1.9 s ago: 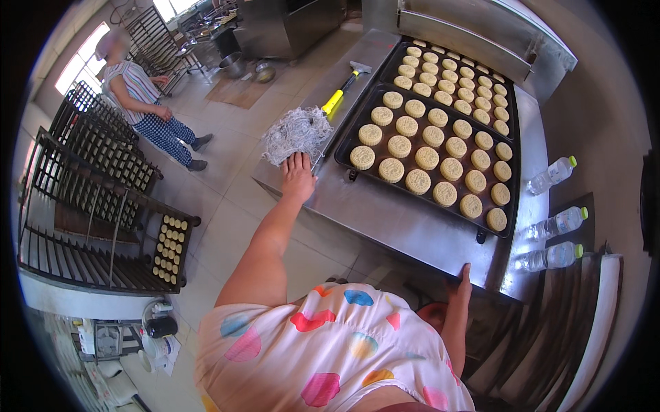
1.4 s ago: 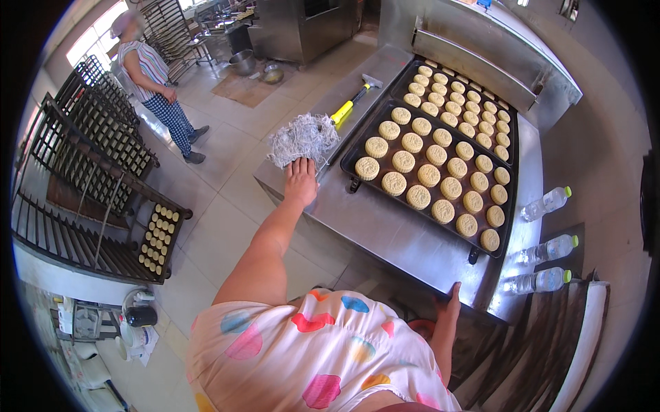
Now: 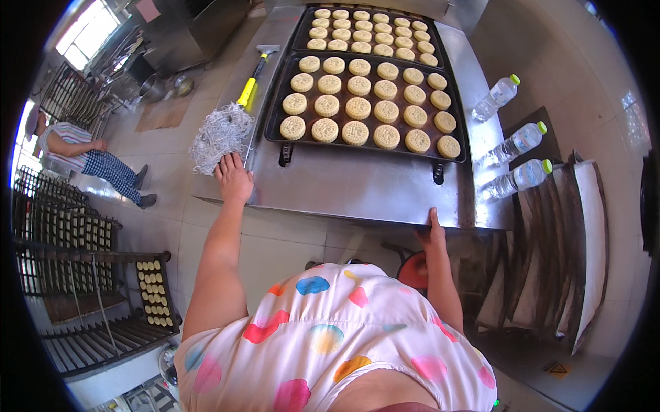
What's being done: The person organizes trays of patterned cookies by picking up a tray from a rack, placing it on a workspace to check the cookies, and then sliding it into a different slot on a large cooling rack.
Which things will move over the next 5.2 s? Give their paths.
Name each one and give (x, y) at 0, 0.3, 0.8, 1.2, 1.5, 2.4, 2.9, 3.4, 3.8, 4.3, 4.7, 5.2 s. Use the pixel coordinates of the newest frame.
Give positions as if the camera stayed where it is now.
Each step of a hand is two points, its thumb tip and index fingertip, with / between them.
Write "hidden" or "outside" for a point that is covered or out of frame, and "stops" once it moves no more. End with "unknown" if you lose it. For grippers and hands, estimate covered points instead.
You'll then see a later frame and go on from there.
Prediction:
left hand: (250, 173)/(234, 153) (249, 173)/(234, 152) (250, 172)/(235, 153) (249, 172)/(234, 153) (248, 172)/(234, 153) (248, 169)/(235, 155) (251, 172)/(243, 159) (250, 172)/(250, 167) (260, 181)/(260, 179) stops
right hand: (434, 209)/(427, 212) (433, 209)/(427, 212) (434, 208)/(427, 214) (433, 209)/(427, 213) (432, 209)/(425, 213) (434, 209)/(423, 217) (439, 208)/(434, 222) (443, 208)/(441, 236) stops

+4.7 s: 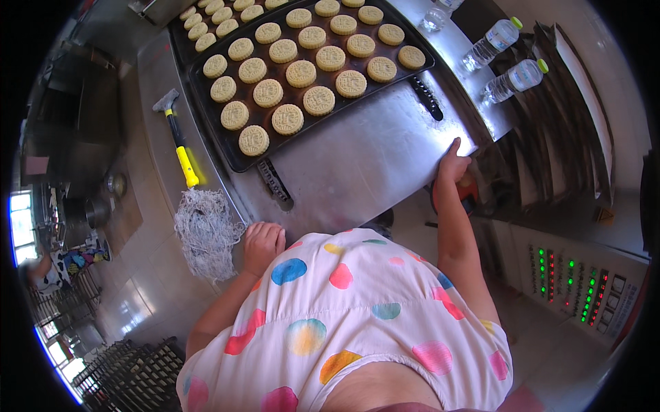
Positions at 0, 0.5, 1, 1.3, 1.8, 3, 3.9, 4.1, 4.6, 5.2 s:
black baking tray of patterned cookies: (245, 361) (245, 361) (245, 361) (245, 361) (245, 361) (245, 361) (238, 351) (235, 339) (240, 334) (277, 333)
left hand: (283, 233)/(280, 232) (281, 233)/(278, 232) (278, 209)/(272, 212) (283, 211)/(278, 210) (263, 326)/(265, 323) (251, 378)/(254, 376) (238, 368)/(238, 367) (249, 368)/(249, 367) (251, 380)/(256, 374) (281, 393)/(295, 388)
right hand: (457, 138)/(462, 160) (454, 139)/(460, 159) (459, 143)/(465, 153) (441, 149)/(444, 151) (372, 221)/(373, 219) (217, 321)/(221, 317) (209, 320)/(208, 319) (216, 317)/(217, 315) (202, 302)/(211, 296) (225, 291)/(241, 285)

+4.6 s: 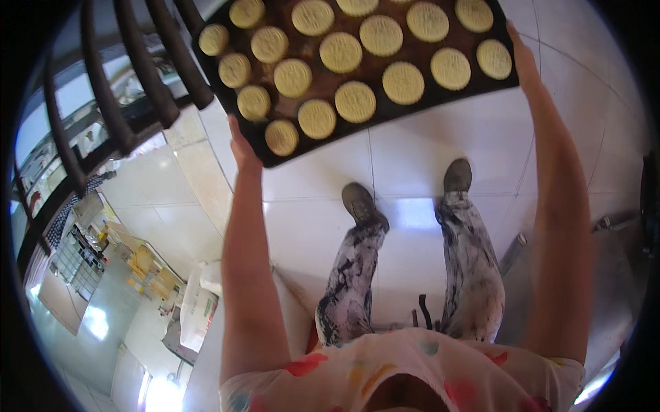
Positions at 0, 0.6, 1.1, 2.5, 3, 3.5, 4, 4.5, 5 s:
black baking tray of patterned cookies: (356, 46) (421, 260) (520, 365) (529, 309) (534, 296) (525, 335) (543, 321) (543, 310) (554, 316)
left hand: (229, 120)/(249, 113) (272, 292)/(286, 284) (229, 395)/(246, 340) (417, 325)/(378, 265) (352, 310)/(382, 211) (299, 360)/(331, 313) (318, 358)/(349, 325) (324, 339)/(345, 317) (314, 324)/(334, 314)
right hand: (510, 27)/(500, 40) (553, 240)/(536, 252) (545, 358)/(523, 345) (493, 373)/(485, 352) (483, 373)/(487, 349) (455, 388)/(458, 371) (462, 383)/(461, 368) (440, 381)/(437, 362) (439, 403)/(445, 403)

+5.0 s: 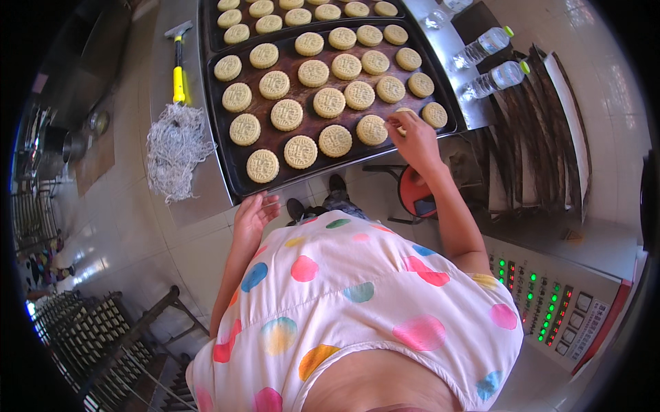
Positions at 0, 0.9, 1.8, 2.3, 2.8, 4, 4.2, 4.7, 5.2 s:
round patterned cookie: (359, 95) (355, 92) (350, 75) stops
round patterned cookie: (375, 62) (375, 62) (375, 62) (366, 54) (365, 53) (366, 45) stops
left hand: (256, 198)/(266, 195) (199, 175)/(198, 187) (198, 175)/(197, 187) (197, 177)/(196, 189) (195, 179)/(194, 192) (225, 179)/(211, 182) (239, 181)/(215, 170) (238, 175)/(215, 164) (237, 174)/(215, 164)
right hand: (390, 127)/(395, 121) (346, 106)/(353, 87) (311, 110)/(310, 87) (365, 64)/(372, 49) (358, 66)/(352, 43) (423, 121)/(418, 126) (421, 118)/(414, 122) stops

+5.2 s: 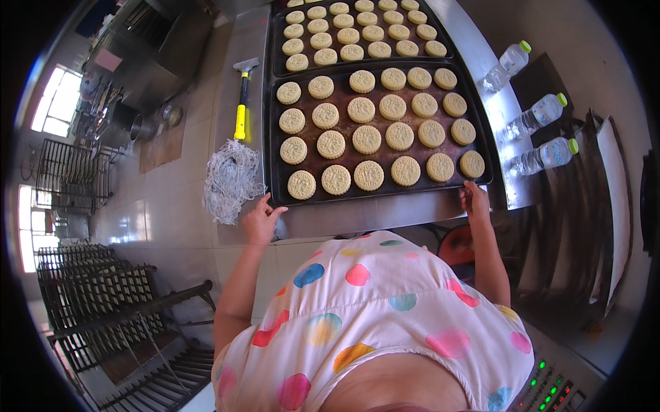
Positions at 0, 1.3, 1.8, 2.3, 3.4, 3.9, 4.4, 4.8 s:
dark metal wheeled rack with bare rails: (139, 345) (139, 345) (139, 345) (139, 345) (96, 388) (86, 387) hidden hidden
left hand: (285, 210)/(268, 196) (282, 223)/(275, 217) (235, 346)/(237, 344) (189, 353)/(190, 351) outside outside outside outside
right hand: (467, 181)/(464, 189) (370, 227)/(368, 231) (247, 296)/(251, 298) (182, 298)/(186, 301) (86, 313)/(92, 310) (103, 315)/(105, 314) (97, 316)/(101, 315) (98, 321)/(100, 318)

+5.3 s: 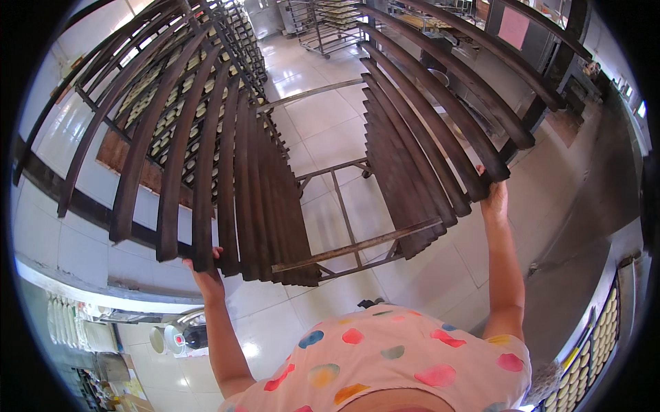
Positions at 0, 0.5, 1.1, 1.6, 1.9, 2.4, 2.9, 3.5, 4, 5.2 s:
dark metal wheeled rack with bare rails: (320, 160) (323, 164) (309, 145) (308, 134) (305, 128) (323, 141) (295, 153) stops
tall wheeled rack full of cookie trays: (180, 118) (180, 118) (180, 118) (180, 118) (180, 118) (180, 118) (180, 118) (180, 118) (137, 177) (133, 173)
left hand: (182, 260)/(210, 252) (181, 249)/(205, 245) (198, 227)/(214, 216) (181, 190)/(202, 189) (178, 179)/(196, 177) (189, 185)/(202, 180) (155, 282)/(161, 283) (100, 252)/(105, 251) (76, 210)/(83, 205) (74, 222)/(80, 224)
right hand: (506, 169)/(489, 161) (505, 171)/(487, 166) (487, 177)/(488, 170) (479, 180)/(494, 174) (477, 178)/(493, 174) (487, 200)/(493, 199) (220, 261)/(220, 258) (133, 171)/(138, 160) (136, 164)/(144, 153) (142, 152)/(143, 150)

